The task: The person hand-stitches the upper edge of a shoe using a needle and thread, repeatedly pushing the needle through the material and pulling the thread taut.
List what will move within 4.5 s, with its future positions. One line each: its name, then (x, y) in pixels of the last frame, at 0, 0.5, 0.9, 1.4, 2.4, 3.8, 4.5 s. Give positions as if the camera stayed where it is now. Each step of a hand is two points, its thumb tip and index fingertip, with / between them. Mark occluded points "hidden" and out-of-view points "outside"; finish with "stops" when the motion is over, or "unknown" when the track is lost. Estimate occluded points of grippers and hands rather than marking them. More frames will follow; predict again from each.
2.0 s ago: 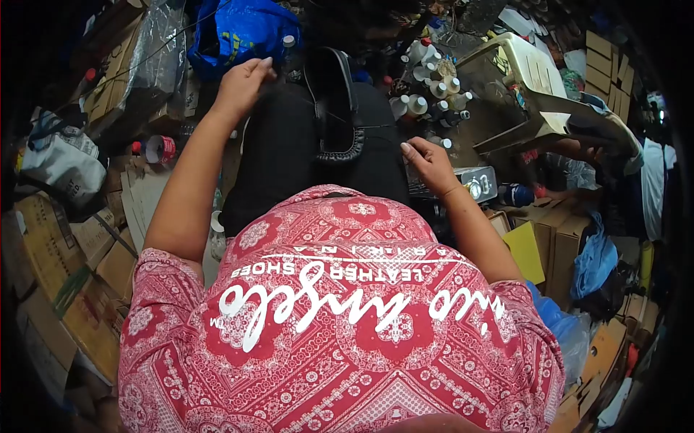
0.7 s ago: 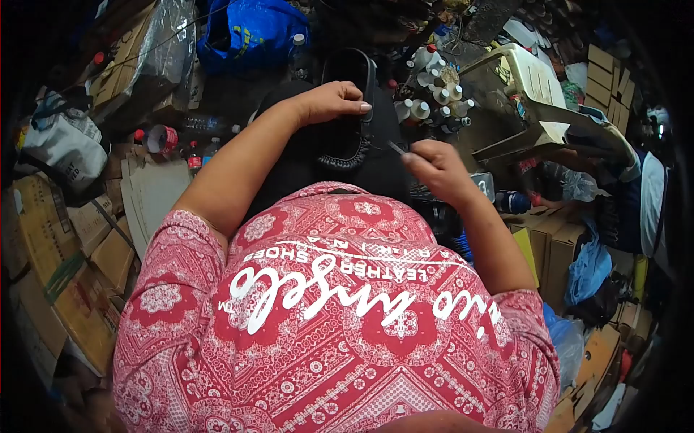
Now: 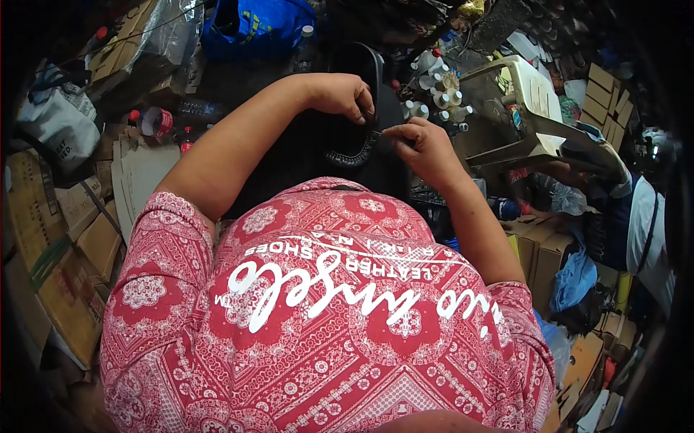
sewing needle: (378, 132) (379, 128) (380, 128) (376, 128) hidden (365, 128) (366, 128)
thin stitching thread: hidden hidden hidden hidden (295, 107) (370, 107) (371, 110)
left hand: (359, 124)/(369, 119) (362, 123)/(372, 121) (367, 126)/(376, 124) (367, 128)/(375, 125) (209, 66)/(214, 52) (344, 126)/(356, 125) (349, 133)/(360, 124)

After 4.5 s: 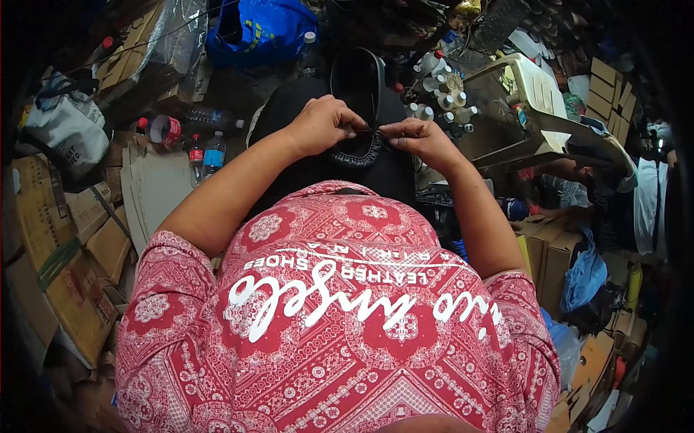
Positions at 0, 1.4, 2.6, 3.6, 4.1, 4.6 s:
sewing needle: (369, 130) hidden (308, 106) (383, 122) (381, 127) hidden
thin stitching thread: (373, 113) (394, 124) (384, 131) (388, 126) hidden hidden
left hand: (352, 135)/(363, 126) (360, 131)/(363, 126) (293, 109)/(290, 112) (371, 118)/(370, 93) (369, 128)/(378, 120) (361, 128)/(375, 120)
right hand: (392, 145)/(381, 132) (416, 107)/(418, 101) (448, 109)/(444, 113) (400, 121)/(394, 113) (393, 138)/(388, 130) (394, 133)/(388, 133)

